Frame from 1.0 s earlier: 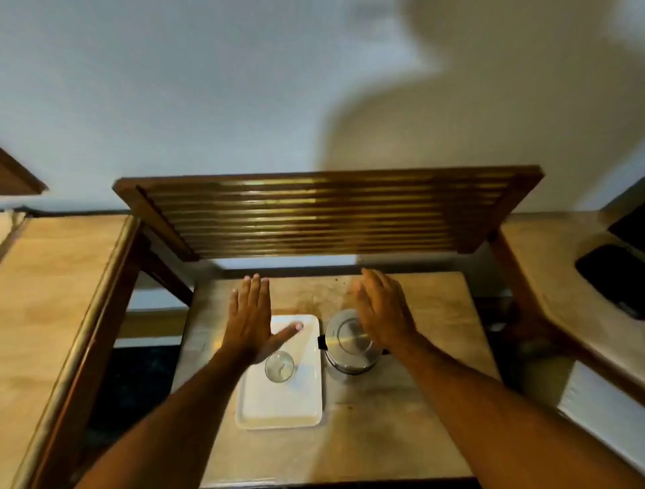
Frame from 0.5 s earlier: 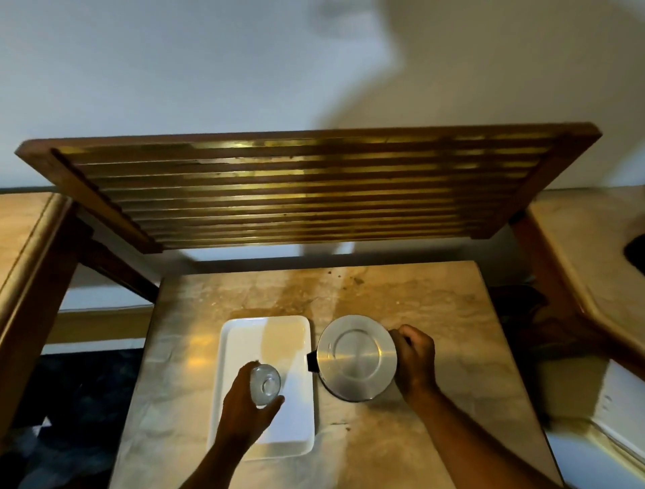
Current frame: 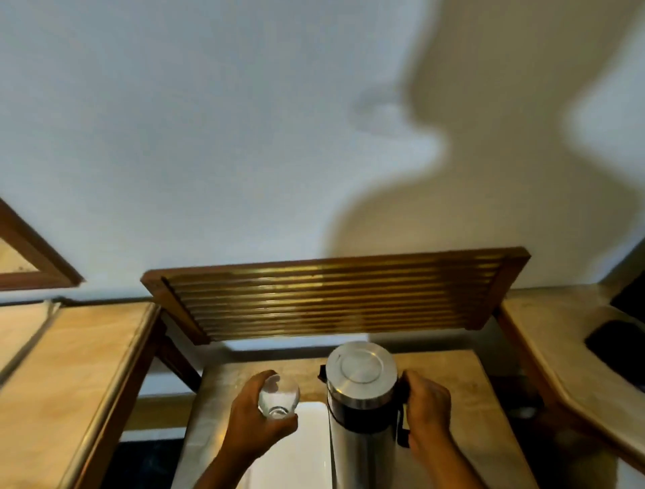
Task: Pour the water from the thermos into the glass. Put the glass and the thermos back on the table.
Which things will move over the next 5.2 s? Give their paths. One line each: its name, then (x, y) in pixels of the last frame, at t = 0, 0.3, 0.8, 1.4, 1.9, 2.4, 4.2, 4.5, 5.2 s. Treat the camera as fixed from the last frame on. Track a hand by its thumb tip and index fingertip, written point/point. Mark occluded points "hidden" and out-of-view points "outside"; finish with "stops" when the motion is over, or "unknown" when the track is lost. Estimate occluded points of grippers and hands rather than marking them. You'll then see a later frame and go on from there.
clear drinking glass: (278, 399) (233, 343) hidden hidden hidden hidden (268, 314) (282, 388) (297, 438)
steel thermos with dark blue band: (362, 415) (385, 334) hidden hidden hidden hidden (365, 315) (365, 383) (366, 406)
left hand: (297, 424)/(278, 377) (274, 342)/(258, 297) (230, 217)/(198, 117) (248, 183)/(200, 59) (240, 175)/(200, 58) (255, 155)/(218, 43) (300, 328)/(285, 276) (299, 408)/(283, 369) (314, 458)/(295, 424)
right hand: (401, 382)/(403, 394) (425, 215)/(428, 248) unknown

